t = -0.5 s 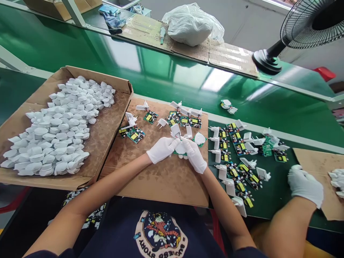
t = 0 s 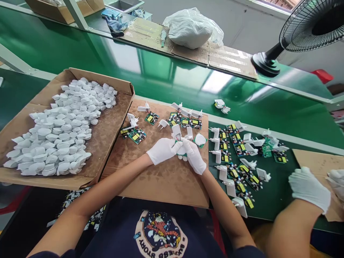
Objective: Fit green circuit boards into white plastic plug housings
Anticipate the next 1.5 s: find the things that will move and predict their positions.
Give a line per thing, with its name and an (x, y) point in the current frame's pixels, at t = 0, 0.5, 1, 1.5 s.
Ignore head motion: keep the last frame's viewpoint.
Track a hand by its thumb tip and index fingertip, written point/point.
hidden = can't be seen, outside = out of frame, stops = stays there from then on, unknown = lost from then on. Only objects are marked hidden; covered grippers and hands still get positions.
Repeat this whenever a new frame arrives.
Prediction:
white rounded plastic cover: (181, 149) (180, 149) (180, 145) (188, 141)
left hand: (181, 144)/(175, 151) (182, 141)/(177, 151) (174, 132)/(175, 149) (177, 134)/(181, 147)
right hand: (184, 140)/(175, 143) (185, 143)/(176, 138) (178, 151)/(179, 135) unknown

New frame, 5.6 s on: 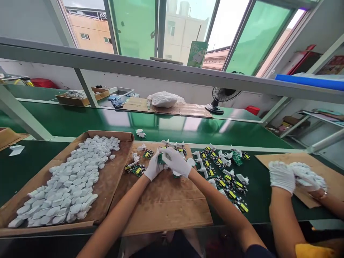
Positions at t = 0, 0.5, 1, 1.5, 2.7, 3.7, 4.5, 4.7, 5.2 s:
green circuit board with white plug: (162, 158) (171, 162) (175, 166) (171, 166) (173, 168) (175, 171) stops
right hand: (163, 156)/(158, 151) (174, 168)/(173, 164) (173, 173)/(179, 155) (176, 166)/(175, 165) (172, 169)/(171, 173) (173, 176)/(176, 179) (178, 168)/(177, 178) (176, 169)/(179, 178) (175, 170)/(176, 177)

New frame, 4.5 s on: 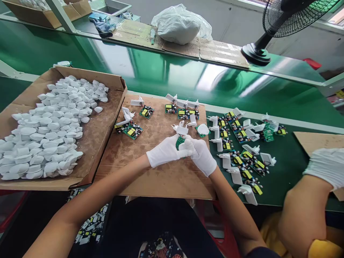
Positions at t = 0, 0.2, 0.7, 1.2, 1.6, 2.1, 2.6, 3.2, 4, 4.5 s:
left hand: (192, 152)/(187, 140) (187, 155)/(186, 143) (186, 156)/(186, 142) (188, 153)/(188, 141) (186, 132)/(186, 135) (187, 136)/(182, 144) (178, 129)/(182, 144) (184, 133)/(181, 144) (185, 129)/(182, 142) (184, 135)/(179, 153)
right hand: (186, 140)/(183, 150) (184, 140)/(186, 151) (182, 142)/(181, 148) (187, 137)/(186, 150) (176, 147)/(187, 126) (174, 147)/(185, 131) (173, 151)/(184, 131) (175, 151)/(185, 132) (176, 147)/(181, 132) (178, 145)/(187, 127)

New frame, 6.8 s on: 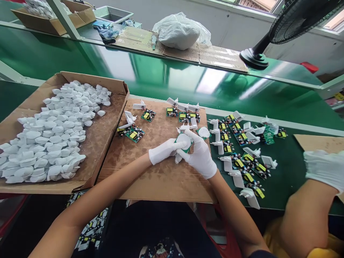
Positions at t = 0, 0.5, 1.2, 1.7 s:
left hand: (191, 143)/(185, 153) (191, 143)/(184, 153) (183, 133)/(186, 153) (186, 135)/(189, 143)

